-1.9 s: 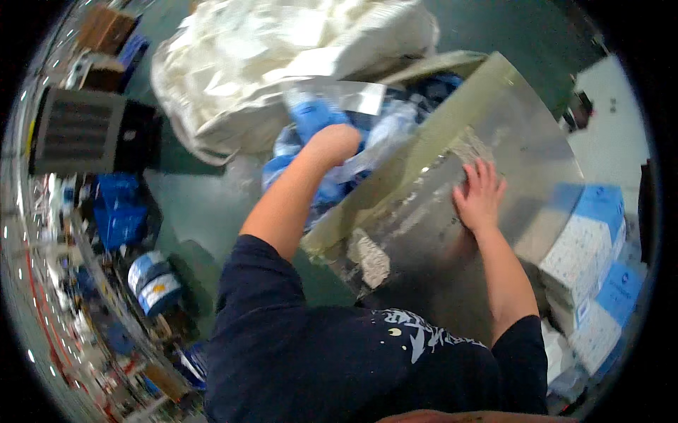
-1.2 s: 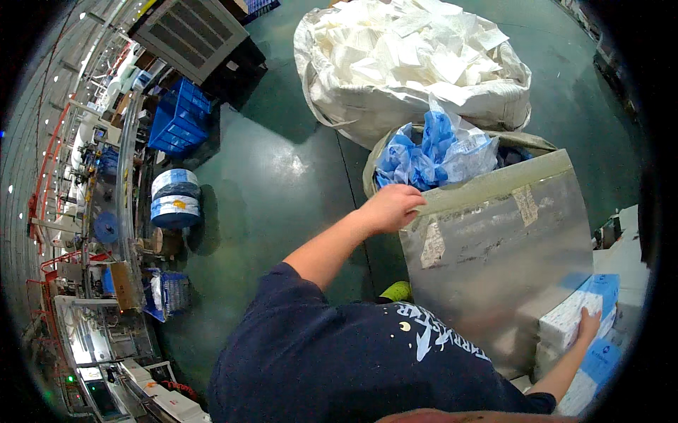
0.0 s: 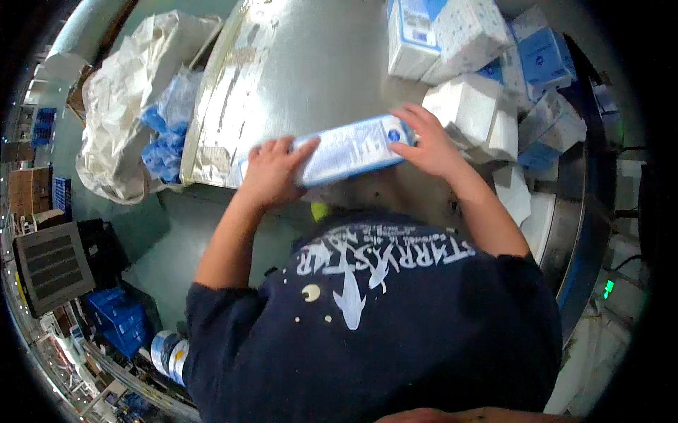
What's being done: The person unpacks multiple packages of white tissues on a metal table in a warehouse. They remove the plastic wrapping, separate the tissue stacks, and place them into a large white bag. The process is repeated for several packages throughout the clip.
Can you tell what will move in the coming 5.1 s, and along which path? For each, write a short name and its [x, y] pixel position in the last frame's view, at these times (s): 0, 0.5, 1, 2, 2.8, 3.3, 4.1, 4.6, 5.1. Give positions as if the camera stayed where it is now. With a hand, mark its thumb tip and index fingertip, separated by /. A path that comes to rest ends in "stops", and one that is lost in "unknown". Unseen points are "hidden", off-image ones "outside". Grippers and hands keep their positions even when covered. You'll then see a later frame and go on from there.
blue and white tissue package wrapper: [339, 153] [310, 124] [299, 117] [304, 133] [311, 130] [309, 122] [317, 134] [336, 113] [365, 130]
long white tissue stack: hidden hidden hidden hidden [297, 126] [290, 112] [307, 131] [324, 117] [329, 134]
crumpled loose white tissues: hidden hidden hidden hidden hidden hidden [293, 109] [313, 79] [335, 79]
left hand: [298, 187]/[308, 135] [286, 218]/[288, 177] [260, 128]/[282, 81] [279, 128]/[288, 117] [282, 154]/[294, 140] [282, 145]/[285, 142] [285, 176]/[274, 170] [322, 212]/[313, 203] [286, 227]/[285, 219]
right hand: [397, 148]/[395, 116] [327, 102]/[297, 98] [307, 143]/[306, 134] [297, 125]/[302, 106] [327, 111]/[314, 94] [331, 162]/[330, 152] [353, 176]/[359, 173] [359, 197]/[370, 188] [422, 160]/[439, 155]

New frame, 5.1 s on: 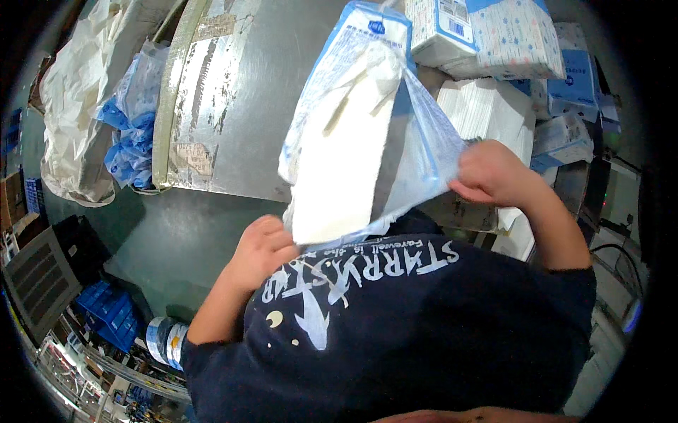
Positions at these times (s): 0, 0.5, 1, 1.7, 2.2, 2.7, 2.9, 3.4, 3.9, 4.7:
blue and white tissue package wrapper: [371, 122] [358, 94] [369, 97] [367, 70] [330, 149] [329, 144] [329, 135] [252, 42] stops
long white tissue stack: [344, 148] [360, 123] [370, 132] [373, 110] [372, 179] [365, 165] [351, 152] [342, 152] [343, 159] [330, 86]
crumpled loose white tissues: [358, 79] [358, 67] [365, 72] [374, 53] [340, 165] [324, 154] [317, 149] [298, 136] [313, 172] [202, 150]
left hand: [297, 258]/[296, 250] [332, 215]/[346, 205] [347, 213]/[358, 205] [365, 10]/[355, 2] [263, 114]/[260, 125] [314, 171]/[322, 149] [305, 172]/[307, 161] [258, 136]/[246, 117] [270, 143]/[263, 134] [243, 98]/[234, 75]
right hand: [451, 188]/[469, 183] [396, 197]/[382, 173] [404, 195]/[405, 194] [375, 187]/[382, 153] [420, 199]/[428, 176] [322, 123]/[310, 115] [302, 109]/[298, 106] [416, 90]/[419, 69] [422, 171]/[445, 152] [418, 93]/[434, 62]

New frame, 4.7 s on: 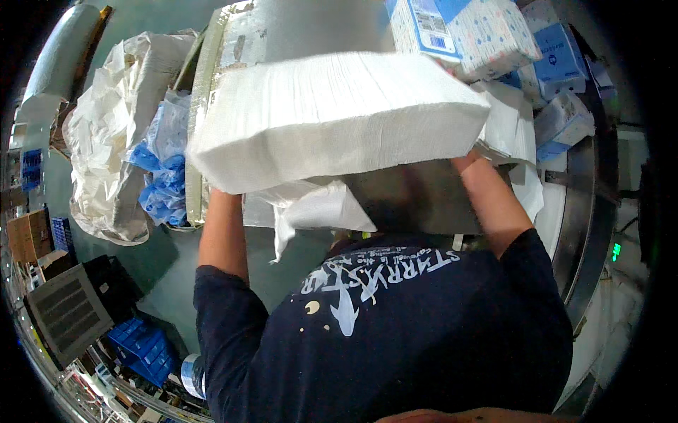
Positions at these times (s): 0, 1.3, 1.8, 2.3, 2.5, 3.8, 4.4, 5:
long white tissue stack: [339, 118] [390, 169] [405, 157] [353, 156] [352, 142] [336, 135] stops
small white tissue stack: [503, 122] [503, 122] [503, 122] [503, 122] [503, 122] [456, 117] [451, 112] [448, 111]
left hand: [266, 137]/[255, 118] [336, 175]/[301, 131] [349, 130]/[339, 105] [305, 166]/[285, 132] [288, 149]/[263, 128] [429, 162]/[419, 144] stops
right hand: [417, 111]/[426, 80] [438, 205]/[455, 179] [431, 212]/[471, 179] [398, 187]/[423, 144] [409, 164]/[441, 131] [469, 126]/[482, 90] [446, 117]/[459, 79] [456, 120]/[476, 89]

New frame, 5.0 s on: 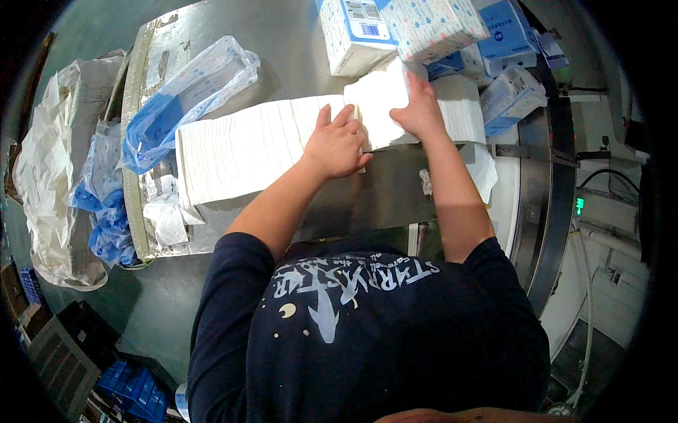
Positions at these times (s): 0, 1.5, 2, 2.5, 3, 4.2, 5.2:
small white tissue stack: [383, 104] [420, 107] [420, 111] [517, 131] [458, 161] [424, 199] [426, 187]
left hand: [365, 156]/[357, 137] [377, 153]/[380, 143] [384, 146]/[383, 142] [423, 164]/[424, 155] [388, 168]/[381, 140] [367, 199]/[348, 198] [364, 169]/[360, 154]
right hand: [394, 109]/[414, 74] [421, 107]/[434, 80] [443, 105]/[435, 69] [551, 158]/[560, 123] [458, 168]/[428, 136] [475, 169]/[411, 149] [448, 195]/[429, 154]

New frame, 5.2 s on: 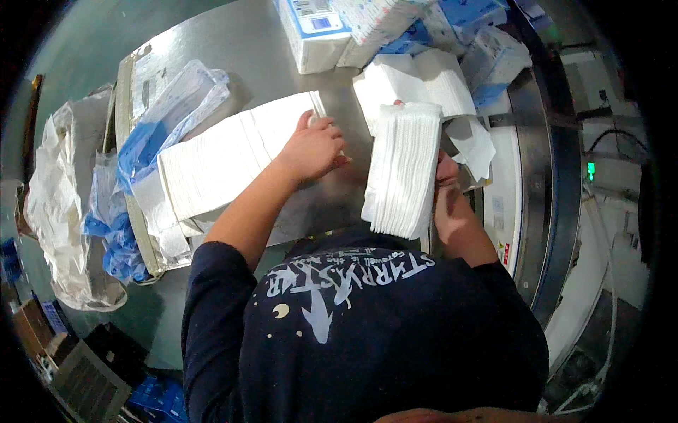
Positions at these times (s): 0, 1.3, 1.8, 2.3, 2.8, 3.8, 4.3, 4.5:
small white tissue stack: [405, 169] [387, 119] [375, 119] [391, 133] [395, 138] [273, 169] [88, 262] [25, 249]
left hand: [342, 161]/[336, 146] [396, 124]/[391, 112] [387, 131]/[378, 119] [391, 153]/[385, 133] [394, 156]/[389, 138] [295, 235]/[221, 145] [91, 287]/[88, 259] [47, 272]/[53, 262]
right hand: [430, 174]/[406, 135] [411, 95]/[400, 98] [388, 112]/[377, 113] [398, 128]/[383, 130] [400, 134]/[391, 133] [295, 184]/[273, 141] [110, 273]/[100, 238] [133, 243]/[133, 219]

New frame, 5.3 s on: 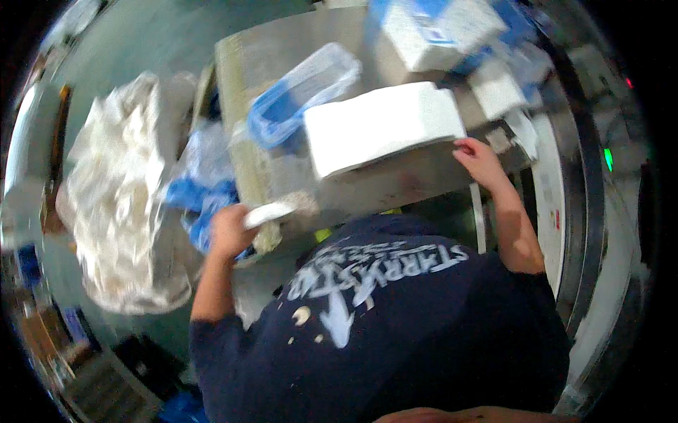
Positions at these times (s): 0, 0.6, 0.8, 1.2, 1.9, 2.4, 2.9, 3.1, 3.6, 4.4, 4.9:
long white tissue stack: [376, 127] [376, 127] [376, 127] [376, 127] [378, 120] [371, 122] [370, 121] [372, 121] [378, 122] [384, 119] [408, 126]
thin white tissue stack: [496, 88] [489, 85] [479, 85] [475, 84] [475, 88] [520, 70] [451, 137] [459, 127] [426, 108] [452, 101] [463, 113]
left hand: [241, 218]/[235, 211] [357, 142]/[362, 121] [473, 148]/[475, 138] [455, 144]/[446, 137] [451, 143]/[438, 137] [444, 145]/[432, 139] [441, 144]/[432, 139] [442, 144]/[433, 140] [442, 148]/[442, 140] [349, 149]/[321, 135] [383, 159]/[355, 146]
right hand: [456, 154]/[457, 145] [507, 94]/[516, 82] [494, 89]/[501, 65] [490, 89]/[493, 63] [498, 88]/[492, 70] [540, 79]/[544, 61] [477, 116]/[455, 120] [481, 108]/[460, 109] [439, 118]/[447, 87] [439, 129]/[438, 110] [464, 141]/[466, 116]

